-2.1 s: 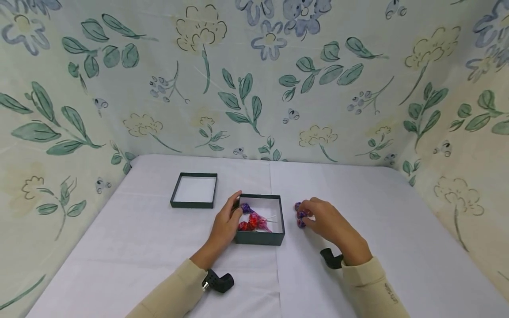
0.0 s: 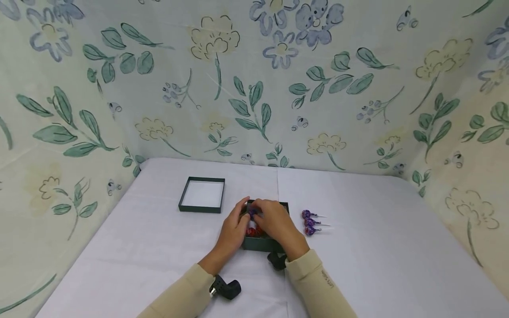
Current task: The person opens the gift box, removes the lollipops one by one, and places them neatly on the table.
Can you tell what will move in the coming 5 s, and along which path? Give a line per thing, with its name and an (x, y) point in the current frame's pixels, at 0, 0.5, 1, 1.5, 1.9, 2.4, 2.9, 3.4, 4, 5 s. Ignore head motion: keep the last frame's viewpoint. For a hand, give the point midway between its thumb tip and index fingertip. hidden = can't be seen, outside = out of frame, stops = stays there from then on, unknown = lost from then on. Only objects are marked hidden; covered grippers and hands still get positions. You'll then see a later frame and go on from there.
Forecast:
purple lollipop: (252, 211) (254, 214) (255, 214) (256, 215) (255, 215) (256, 215) (255, 215) (255, 213) (254, 210) (260, 202)
right hand: (255, 212) (256, 214) (255, 216) (256, 217) (254, 218) (255, 217) (254, 218) (255, 215) (256, 212) (264, 204)

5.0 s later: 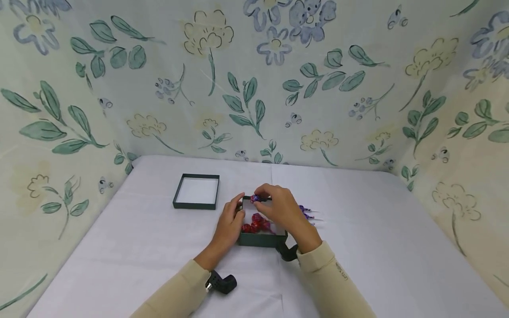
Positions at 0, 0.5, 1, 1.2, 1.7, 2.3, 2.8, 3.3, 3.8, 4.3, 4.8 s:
purple lollipop: (255, 199) (279, 200) (296, 208) (301, 212) (305, 225) (308, 232) (307, 234) (306, 233) (305, 233) (305, 235) (304, 237)
right hand: (259, 200) (282, 203) (300, 211) (306, 215) (312, 229) (312, 236) (311, 238) (311, 236) (311, 234) (311, 234) (307, 229)

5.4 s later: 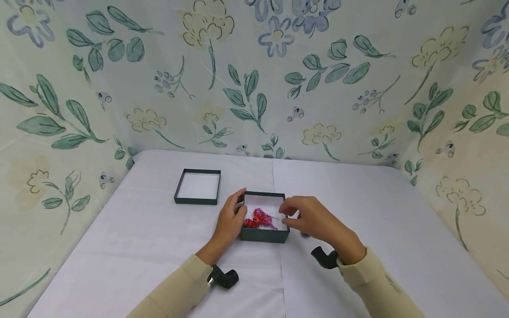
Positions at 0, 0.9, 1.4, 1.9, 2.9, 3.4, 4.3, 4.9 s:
purple lollipop: hidden hidden hidden hidden hidden hidden (259, 221) (274, 208)
right hand: (284, 220) (264, 228) (259, 230) (260, 229) (252, 230) (251, 230) (261, 222) (277, 208)

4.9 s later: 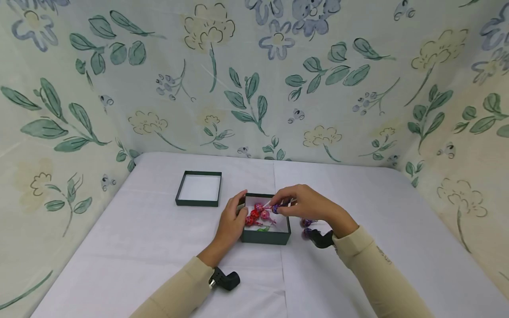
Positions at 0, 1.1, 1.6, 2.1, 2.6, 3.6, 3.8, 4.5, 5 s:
purple lollipop: (275, 209) (305, 220) (308, 230) (311, 239) (312, 240) stops
right hand: (278, 209) (307, 222) (311, 233) (316, 243) (317, 245) (315, 245) (315, 245) (315, 243) (302, 235)

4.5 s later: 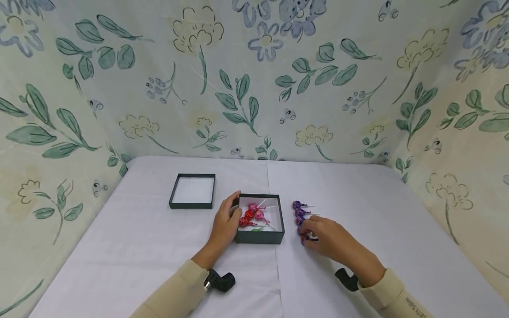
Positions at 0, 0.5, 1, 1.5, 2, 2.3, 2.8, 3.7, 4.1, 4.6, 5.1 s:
right hand: (308, 241) (295, 234) (277, 226) (266, 225) (262, 230) (257, 231) (253, 233) stops

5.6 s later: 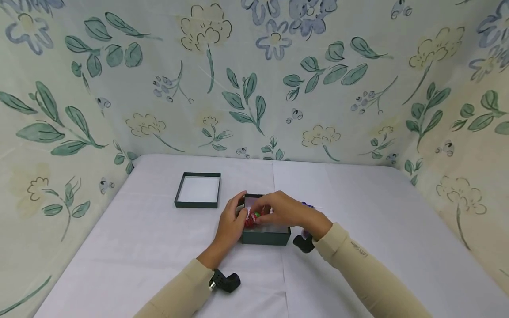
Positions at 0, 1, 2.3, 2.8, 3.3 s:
red and green lollipop: (256, 216) (277, 208) (320, 209) (329, 214) (331, 219)
right hand: (258, 219) (282, 211) (326, 212) (334, 217) (336, 221)

